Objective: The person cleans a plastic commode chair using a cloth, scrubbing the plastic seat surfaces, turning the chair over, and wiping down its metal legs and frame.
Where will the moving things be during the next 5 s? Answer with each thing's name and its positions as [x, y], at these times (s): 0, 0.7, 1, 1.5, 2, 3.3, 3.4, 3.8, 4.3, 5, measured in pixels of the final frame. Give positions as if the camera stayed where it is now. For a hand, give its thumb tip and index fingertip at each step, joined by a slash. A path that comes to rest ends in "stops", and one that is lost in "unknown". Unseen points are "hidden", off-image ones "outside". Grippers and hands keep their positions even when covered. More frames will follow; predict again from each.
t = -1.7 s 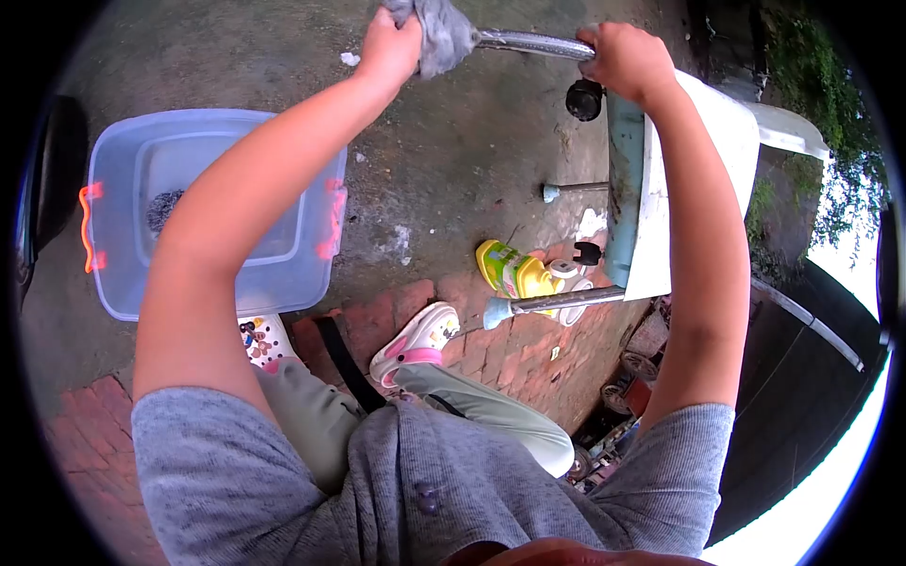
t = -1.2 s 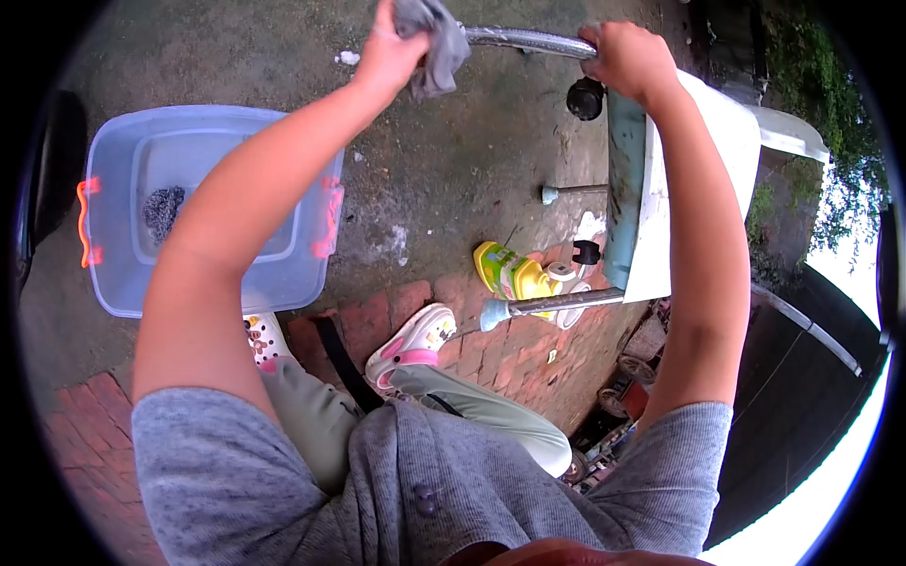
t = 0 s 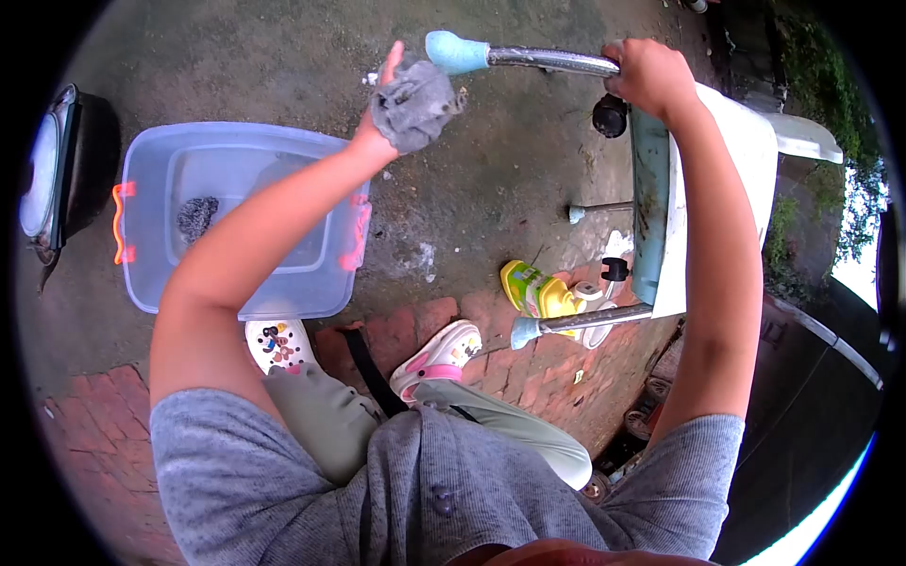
gray cleaning cloth: [415, 105] [355, 35] [428, 31] [380, 13] [553, 142] [579, 98] [570, 93] [562, 102] [562, 92] [582, 110]
left hand: [400, 45]/[424, 71] [404, 29]/[416, 35] [457, 48]/[456, 32] [399, 10]/[392, 19] [564, 166]/[567, 146] [606, 122]/[606, 94] [601, 108]/[603, 91] [574, 104]/[587, 98] [567, 86]/[597, 89] [596, 115]/[603, 109]

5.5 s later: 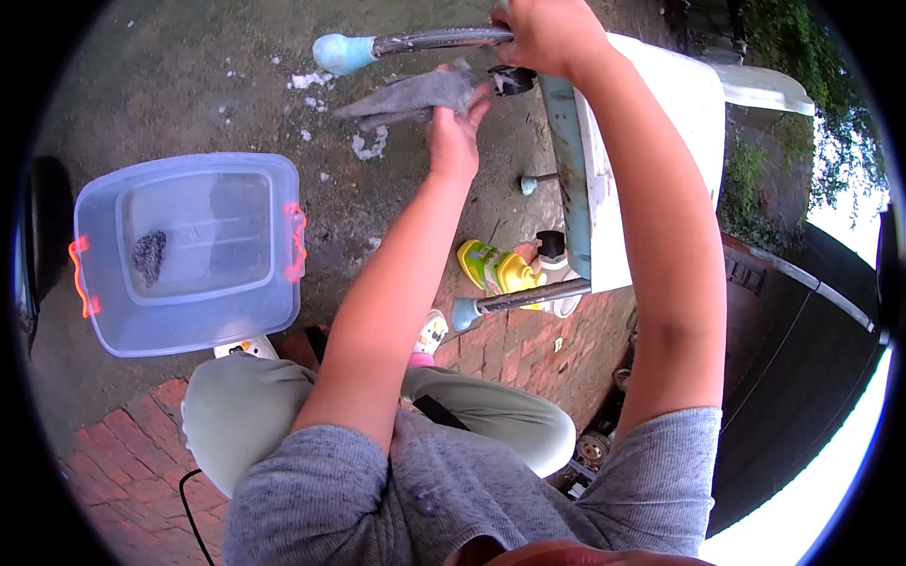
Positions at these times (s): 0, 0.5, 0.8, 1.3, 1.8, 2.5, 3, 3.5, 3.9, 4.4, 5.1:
gray cleaning cloth: [422, 95] [478, 75] [461, 70] [468, 91] [473, 72] [449, 91] [538, 202] [535, 75] [572, 140] [599, 165] [610, 135]
white and blue commode chair: [612, 160] [609, 163] [607, 163] [608, 164] [615, 162] [614, 162] [624, 169] [630, 172] [643, 182] [663, 163] [670, 166]
left hand: [448, 82]/[457, 69] [540, 92]/[518, 63] [531, 75]/[511, 53] [488, 88]/[490, 64] [533, 88]/[519, 51] [469, 68]/[488, 58] [588, 224]/[592, 205] [576, 88]/[585, 94] [591, 138]/[596, 136] [625, 190]/[632, 182] [640, 157]/[639, 151]
right hand: [519, 52]/[521, 39] [513, 49]/[516, 38] [510, 50]/[513, 40] [506, 54]/[517, 40] [499, 52]/[525, 37] [483, 52]/[526, 36] [493, 53]/[529, 35] [503, 50]/[542, 31] [558, 36]/[584, 2] [736, 167]/[738, 183] [744, 169]/[741, 181]

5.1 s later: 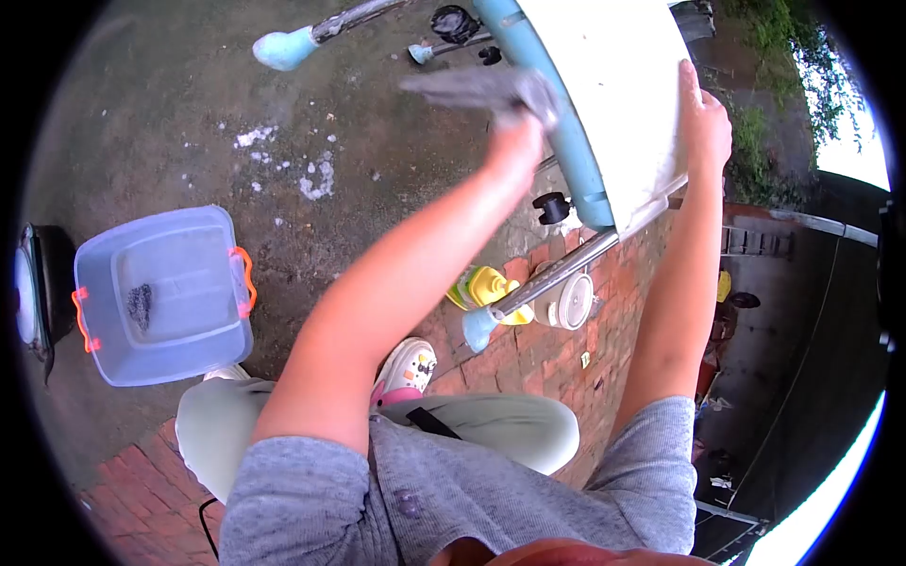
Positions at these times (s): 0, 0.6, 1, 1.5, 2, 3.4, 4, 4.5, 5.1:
gray cleaning cloth: [503, 91] [495, 52] [546, 142] [516, 80] [521, 84] [481, 52] [470, 20] [492, 120] [487, 66]
white and blue commode chair: [602, 106] [609, 107] [616, 101] [612, 97] [616, 100] [606, 84] [600, 82] [595, 86] [604, 85]
left hand: [544, 100]/[546, 97] [527, 57]/[531, 58] [570, 150]/[577, 146] [545, 89]/[556, 84] [567, 110]/[565, 101] [512, 41]/[534, 48] [481, 5]/[515, 23] [534, 116]/[548, 120] [512, 58]/[526, 58]

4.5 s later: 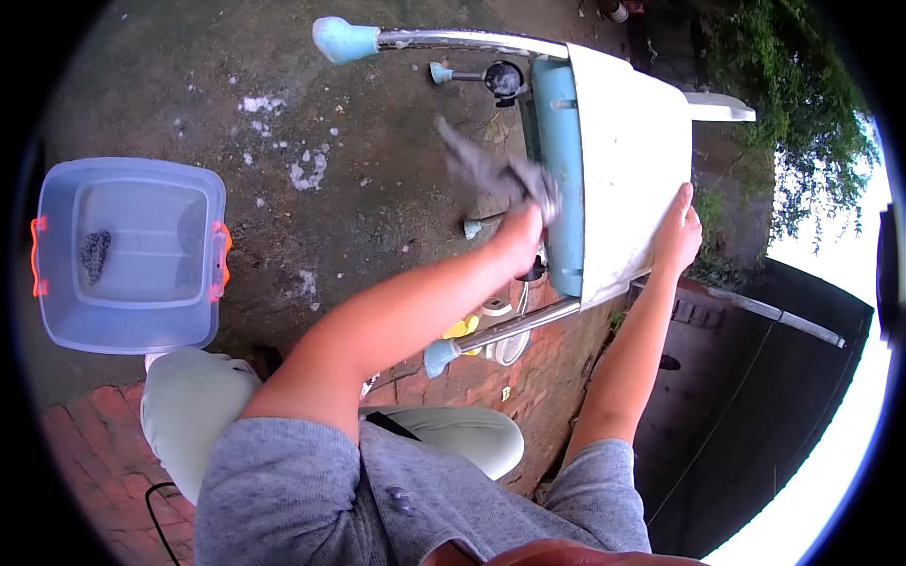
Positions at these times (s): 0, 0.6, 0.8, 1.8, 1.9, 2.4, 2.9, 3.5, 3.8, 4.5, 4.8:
gray cleaning cloth: [510, 177] [526, 129] [529, 213] [549, 124] [545, 133] [530, 105] [435, 123] [549, 203] [545, 136] [553, 208] [549, 158]
left hand: [548, 186]/[558, 191] [552, 132]/[561, 133] [552, 226]/[558, 224] [565, 133]/[568, 136] [564, 144]/[566, 146] [550, 111]/[556, 119] [423, 159]/[412, 135] [552, 207]/[550, 183] [551, 131]/[536, 119] [556, 208]/[549, 187] [558, 158]/[547, 144]

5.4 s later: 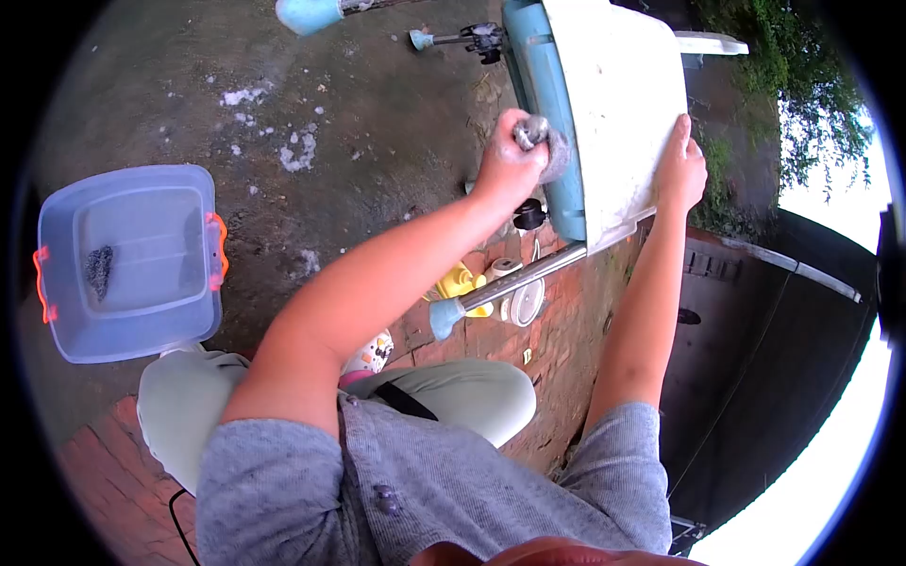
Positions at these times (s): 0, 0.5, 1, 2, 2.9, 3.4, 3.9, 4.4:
gray cleaning cloth: [544, 143] [536, 124] [520, 89] [559, 219] [558, 227] [549, 226] [518, 206] [508, 213]
white and blue commode chair: [595, 120] [595, 120] [594, 122] [602, 134] [600, 152] [600, 154] [600, 162] [595, 163]
left hand: [539, 144]/[532, 125] [539, 125]/[532, 110] [527, 87]/[519, 72] [552, 218]/[548, 195] [552, 235]/[552, 199] [552, 239]/[541, 201] [525, 222]/[536, 199] [519, 210]/[529, 216]

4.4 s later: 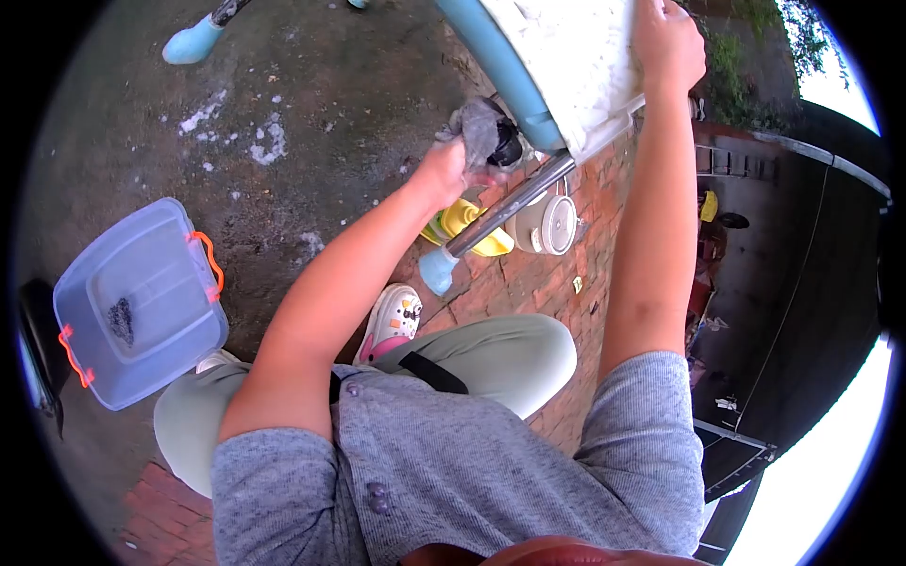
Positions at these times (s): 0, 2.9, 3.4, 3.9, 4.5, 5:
gray cleaning cloth: [476, 134] hidden hidden [458, 163] [437, 140] [188, 104]
white and blue commode chair: [556, 51] hidden hidden [520, 40] [493, 33] [490, 27]

